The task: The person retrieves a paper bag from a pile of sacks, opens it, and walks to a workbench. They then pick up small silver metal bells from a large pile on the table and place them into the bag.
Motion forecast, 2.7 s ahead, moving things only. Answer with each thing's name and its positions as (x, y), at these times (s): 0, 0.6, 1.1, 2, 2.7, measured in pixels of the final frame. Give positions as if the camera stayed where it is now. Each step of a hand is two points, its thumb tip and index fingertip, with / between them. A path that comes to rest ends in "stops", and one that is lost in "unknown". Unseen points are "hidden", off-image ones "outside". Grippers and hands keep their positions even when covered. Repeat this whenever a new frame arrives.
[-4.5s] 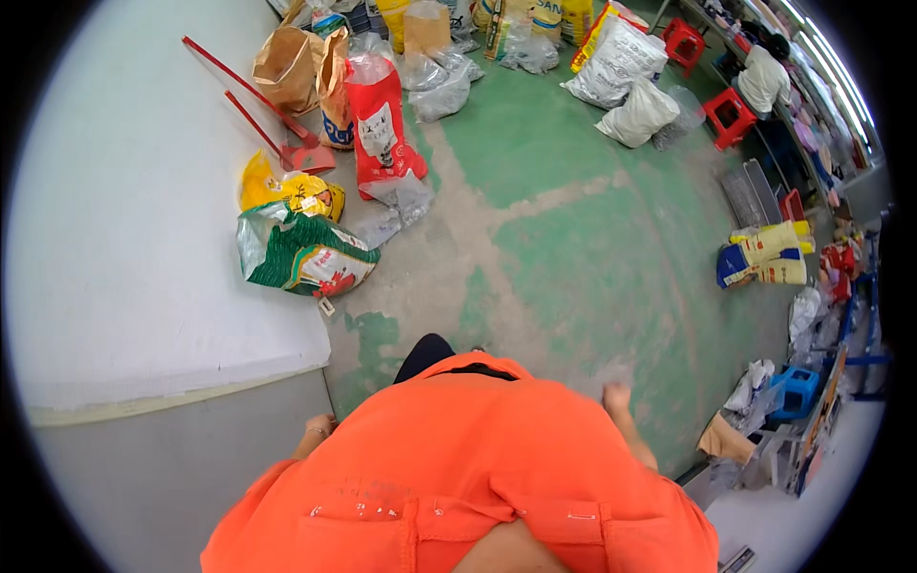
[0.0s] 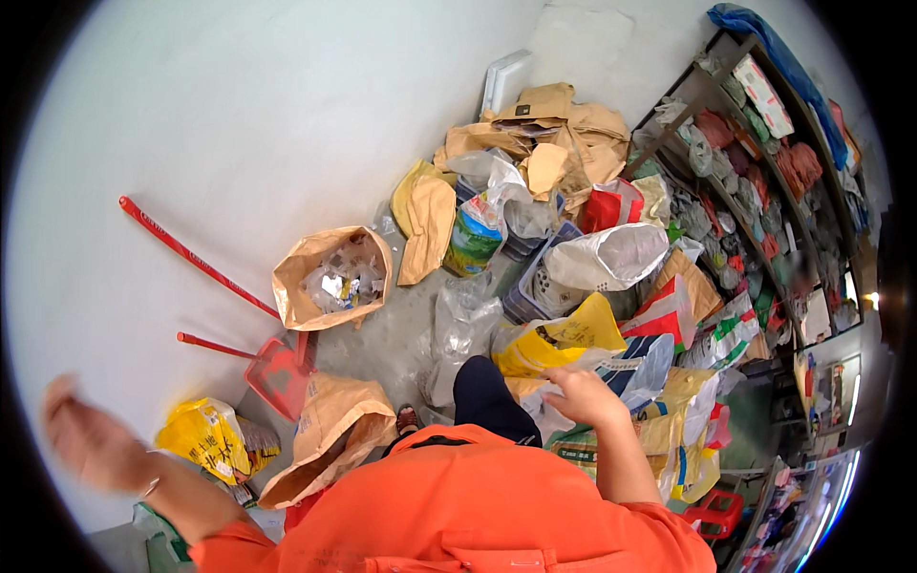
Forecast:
open brown paper sack holding scraps: (332, 276) (332, 276) (332, 276) (343, 289) (346, 301)
left hand: (66, 410)/(60, 387) (329, 437)/(321, 431) (346, 432)/(349, 438) (392, 287)/(386, 290) (374, 268)/(375, 278)
right hand: (547, 394)/(548, 376) (548, 395)/(549, 391) (577, 423)/(574, 420) (587, 363)/(584, 365) (585, 327)/(582, 330)

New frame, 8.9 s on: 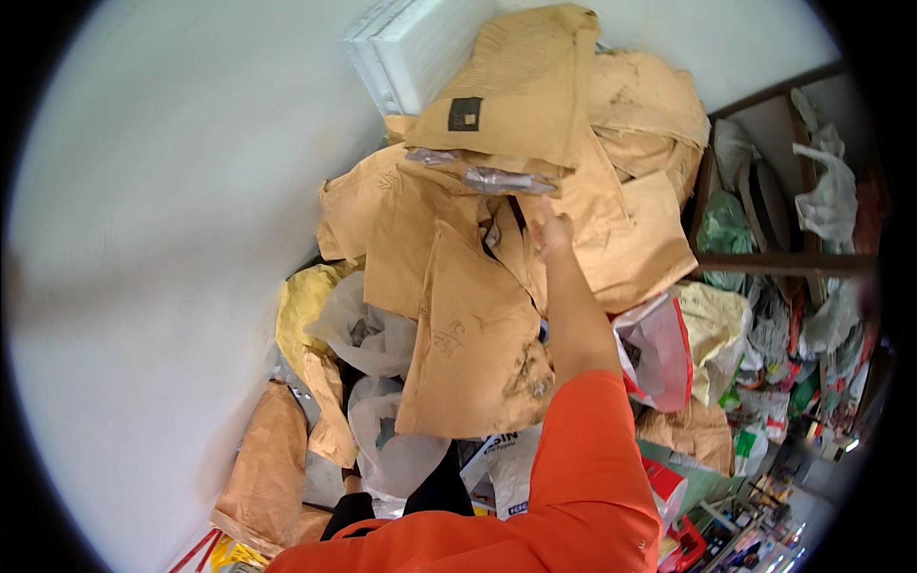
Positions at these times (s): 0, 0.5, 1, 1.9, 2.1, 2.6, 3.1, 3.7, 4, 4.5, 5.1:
large brown paper sack with red logo and black label: (516, 93) (510, 80) (629, 297) (566, 460) (585, 450) (601, 451) (613, 420) (631, 421) (655, 438) (745, 403) (715, 476)
right hand: (543, 198)/(551, 210) (569, 119)/(568, 124) (805, 313)/(798, 309) (646, 533)/(724, 474) (567, 542)/(681, 527) (687, 516)/(696, 505) (681, 503)/(688, 489) (626, 511)/(645, 501) (734, 512)/(741, 497) (794, 504)/(806, 490) (762, 569)/(766, 565)

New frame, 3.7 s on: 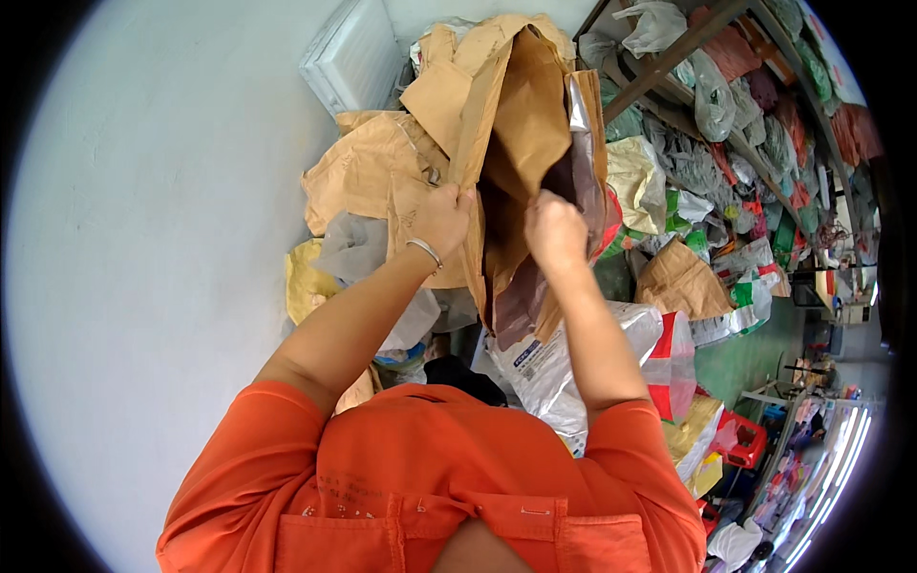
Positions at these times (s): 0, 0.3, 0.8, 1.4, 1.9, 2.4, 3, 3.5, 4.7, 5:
large brown paper sack with red logo and black label: (523, 179) (548, 184) (625, 155) (657, 232) (631, 304) (654, 314) (697, 272) (642, 118) (503, 213) (500, 238)
left hand: (467, 190)/(455, 206) (414, 149)/(410, 163) (417, 168)/(421, 188) (446, 148)/(457, 162) (479, 186)/(478, 209) (398, 231)/(397, 233) (311, 318)/(314, 319) (294, 380)/(297, 379) (334, 324)/(336, 324) (320, 351)/(323, 352)
right hand: (532, 204)/(544, 195) (639, 185)/(637, 175) (738, 195)/(740, 181) (812, 350)/(815, 348) (798, 358)/(802, 364) (785, 371)/(768, 389) (840, 291)/(844, 305) (799, 184)/(790, 183) (520, 280)/(521, 283) (542, 345)/(531, 353)

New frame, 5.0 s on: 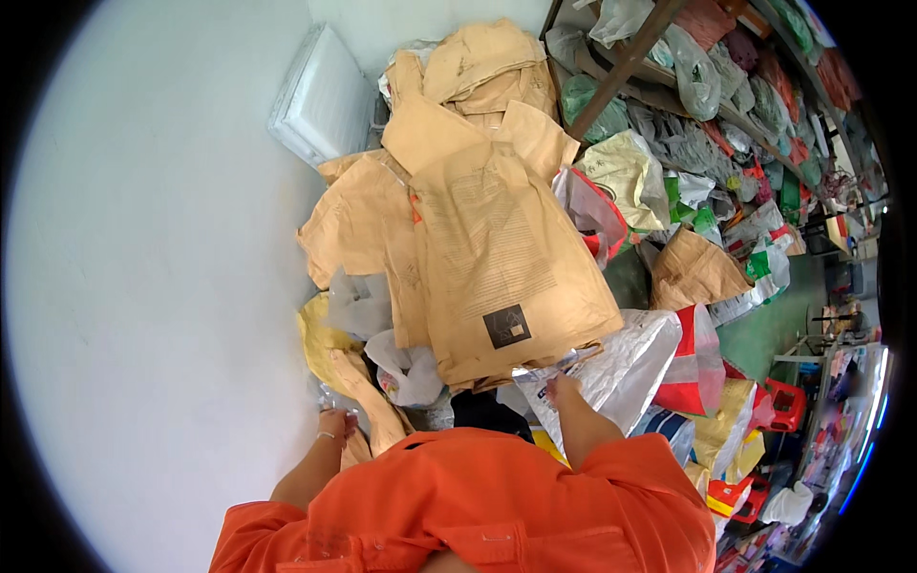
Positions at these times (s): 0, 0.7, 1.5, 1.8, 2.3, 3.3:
large brown paper sack with red logo and black label: (504, 265) (505, 259) (676, 210) (623, 114) (503, 220) (521, 167)
left hand: (344, 408)/(347, 409) (346, 403)/(348, 403) (341, 418)/(344, 418) (336, 430)/(341, 430) (340, 444)/(343, 445) (340, 453)/(344, 452)
right hand: (563, 365)/(554, 374) (549, 310)/(543, 312) (760, 134)/(758, 126) (657, 101)/(671, 89) (558, 319)/(555, 318) (589, 114)/(603, 111)

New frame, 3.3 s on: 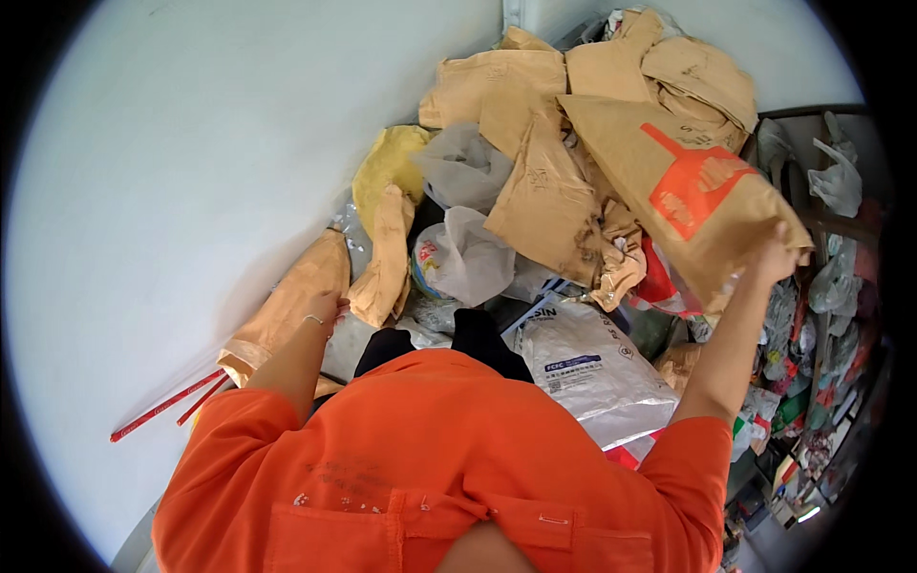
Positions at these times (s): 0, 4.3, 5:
large brown paper sack with red logo and black label: (688, 193) (578, 110) (578, 110)
small crumpled brown paper bag: (619, 255) (669, 247) (605, 327)
strip of clear yellowish tape: hidden (596, 241) (434, 152)
left hand: (338, 289)/(341, 290) (511, 168)/(515, 117) (399, 74)/(411, 73)
right hand: (777, 226)/(784, 234) (655, 284)/(650, 282) (680, 375)/(675, 367)

